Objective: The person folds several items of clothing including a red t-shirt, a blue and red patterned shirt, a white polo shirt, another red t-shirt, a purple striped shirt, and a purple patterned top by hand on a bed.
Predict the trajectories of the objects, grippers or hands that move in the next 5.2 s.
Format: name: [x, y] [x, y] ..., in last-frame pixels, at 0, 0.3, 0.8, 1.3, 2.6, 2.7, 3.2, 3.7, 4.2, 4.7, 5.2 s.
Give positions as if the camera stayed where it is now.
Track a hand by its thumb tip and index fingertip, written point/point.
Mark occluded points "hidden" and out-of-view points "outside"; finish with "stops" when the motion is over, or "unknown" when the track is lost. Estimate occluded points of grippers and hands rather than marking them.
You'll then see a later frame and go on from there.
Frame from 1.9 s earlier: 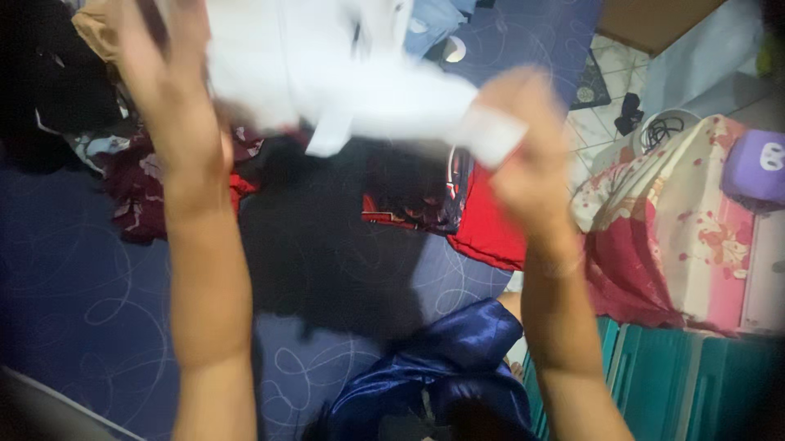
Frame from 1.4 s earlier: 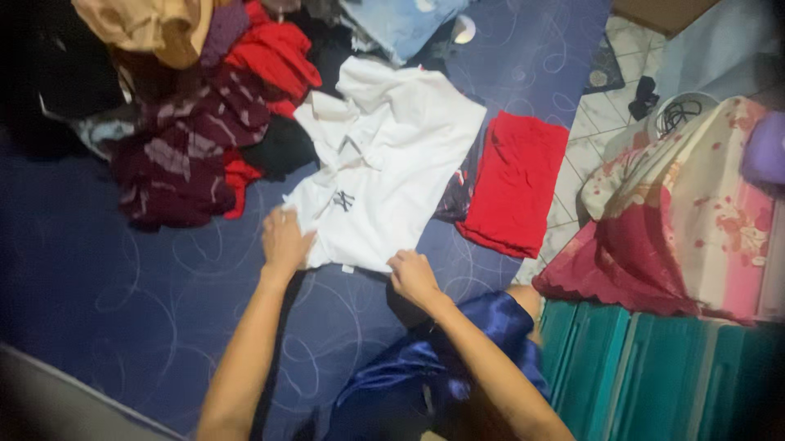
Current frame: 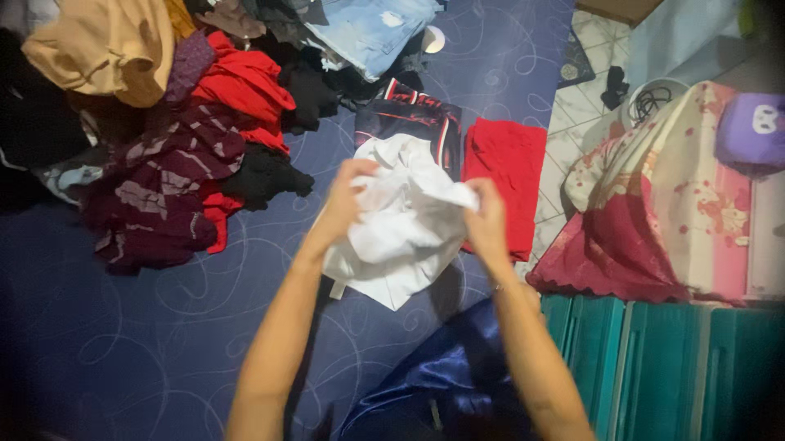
white polo shirt: [399, 220] [394, 229] [401, 229] [392, 200] [375, 215] [386, 204] [406, 186] [411, 196] [388, 189] [409, 209] [396, 189]
left hand: [377, 189]/[377, 173] [413, 190]/[419, 173] [405, 157]/[408, 148] [481, 244]/[479, 227] [399, 148]/[399, 130] [415, 144]/[409, 111] [353, 146]/[359, 126] [399, 164]/[403, 138] [459, 184]/[452, 164] [507, 268]/[512, 236] [328, 124]/[327, 122]
right hand: [457, 199]/[455, 186] [445, 191]/[441, 181] [463, 211]/[464, 193] [412, 194]/[407, 176] [416, 165]/[423, 133] [418, 141]/[409, 121] [497, 137]/[497, 126] [446, 162]/[438, 145] [418, 188]/[421, 181] [432, 205]/[434, 198] [514, 160]/[515, 155]

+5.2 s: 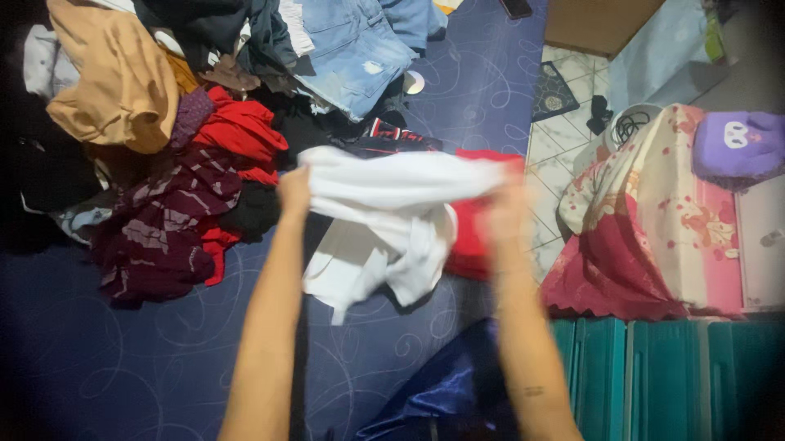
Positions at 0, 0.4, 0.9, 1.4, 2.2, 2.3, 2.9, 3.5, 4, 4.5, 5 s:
white polo shirt: [390, 214] [397, 206] [409, 214] [392, 238] [402, 249] [401, 231] [404, 211] [399, 166] [376, 216] [363, 227] [378, 174]
left hand: [324, 160]/[324, 159] [412, 158]/[388, 147] [390, 198]/[396, 186] [418, 193]/[421, 151] [428, 187]/[435, 162] [383, 175]/[382, 156] [380, 178]/[402, 172] [272, 127]/[277, 116] [329, 184]/[333, 161] [324, 227]/[320, 201] [193, 120]/[196, 128]
right hand: [496, 177]/[498, 173] [401, 173]/[401, 157] [437, 160]/[436, 153] [426, 214]/[420, 203] [389, 210]/[388, 191] [405, 195]/[404, 183] [420, 205]/[419, 198] [612, 123]/[597, 113] [472, 212]/[478, 188] [389, 180]/[370, 163] [508, 80]/[505, 80]

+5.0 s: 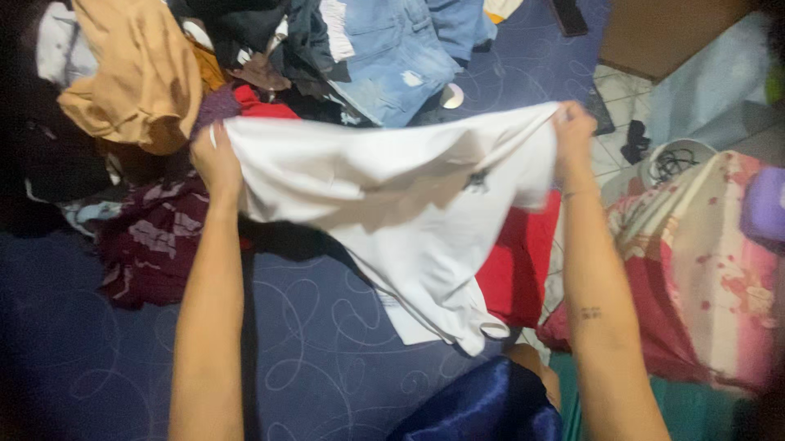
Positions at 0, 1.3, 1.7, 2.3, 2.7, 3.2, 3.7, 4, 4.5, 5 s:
white polo shirt: [405, 202] [429, 176] [462, 86] [420, 236] [397, 245] [406, 221] [433, 96] [408, 252] [405, 255] [410, 262]
left hand: [220, 129]/[222, 136] [354, 94]/[334, 86] unknown
right hand: [555, 119]/[551, 119] [543, 109]/[564, 85] [696, 161]/[706, 123] [514, 199]/[520, 187] [503, 277]/[516, 297] [511, 204]/[519, 213] [636, 92]/[648, 73] [506, 277]/[521, 265] [508, 224]/[524, 204] [515, 255]/[521, 250]

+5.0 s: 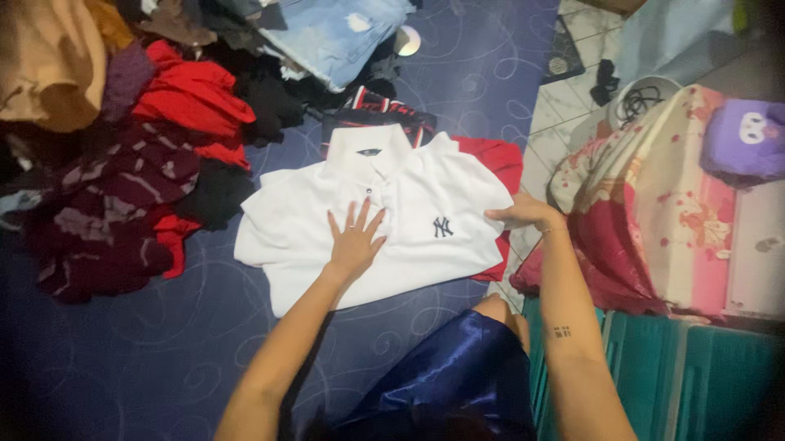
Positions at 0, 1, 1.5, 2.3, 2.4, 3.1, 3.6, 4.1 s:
white polo shirt: [380, 227] [365, 227] [359, 223] [345, 215] [341, 216] [352, 218] [364, 218] [323, 218]
left hand: [384, 238]/[383, 209] [397, 211]/[399, 245] [401, 203]/[385, 192] [245, 227]/[250, 214] [238, 243]/[233, 222] [339, 221]/[319, 198] [400, 211]/[403, 203] [300, 215]/[287, 204]
right hand: [489, 211]/[494, 204] [422, 234]/[415, 230] [455, 177]/[460, 174] [306, 225]/[305, 195] [309, 225]/[306, 195] [443, 198]/[471, 177] [446, 203]/[460, 187] [321, 251]/[315, 225]

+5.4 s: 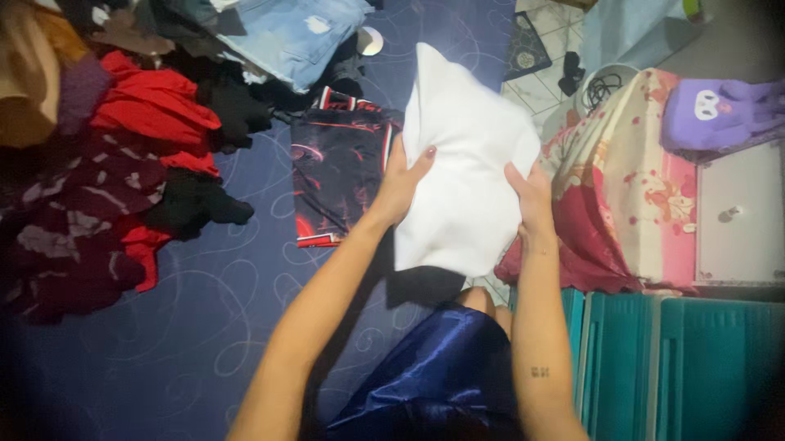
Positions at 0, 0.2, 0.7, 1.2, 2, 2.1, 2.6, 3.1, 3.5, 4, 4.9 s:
white polo shirt: [464, 172] [453, 187] [444, 183] [462, 152] stops
red t-shirt: [157, 110] [157, 110] [157, 110] [177, 128] [321, 133] [362, 158] [399, 223] [408, 216] [410, 211] [410, 207] [413, 205]
left hand: [428, 159]/[419, 137] [425, 190]/[408, 175] [400, 221]/[397, 197] [191, 121]/[183, 105] [169, 81]/[145, 59] [196, 116]/[191, 108] [324, 229]/[313, 232] [335, 231]/[334, 226] [387, 230]/[374, 222] [396, 249]/[391, 247] [386, 239]/[383, 221]
right hand: [484, 193]/[482, 180] [477, 200]/[492, 178] [424, 203]/[432, 176] [397, 231]/[388, 225] [437, 111]/[444, 86] [463, 131]/[465, 100] [416, 226]/[429, 218] [366, 270]/[369, 262] [394, 221]/[394, 216] [395, 228]/[400, 231] [389, 235]/[396, 231]

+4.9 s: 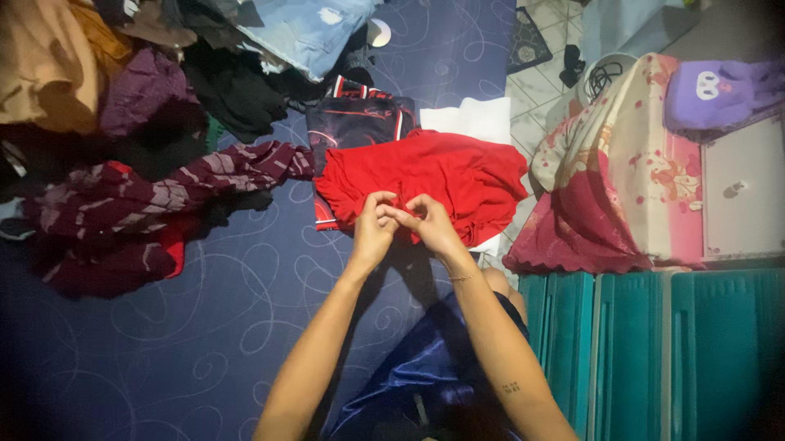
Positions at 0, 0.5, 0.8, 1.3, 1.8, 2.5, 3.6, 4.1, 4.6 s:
red t-shirt: [423, 184] [425, 184] [401, 178] [401, 182] [404, 198] [384, 202] [383, 206] [370, 230] [322, 169]
left hand: [397, 218]/[394, 201] [376, 197]/[372, 179] [355, 116]/[347, 103] [341, 147]/[342, 133] [339, 167]/[353, 161] [316, 177]/[320, 171] [311, 171]/[342, 163] [363, 190]/[370, 161] [209, 99]/[211, 82]
right hand: [399, 215]/[406, 211] [410, 194]/[412, 197] [398, 114]/[408, 121] [425, 121]/[426, 134] [448, 160]/[433, 127] [402, 203]/[405, 197] [450, 207]/[452, 198] [409, 211]/[386, 174] [507, 78]/[502, 62]

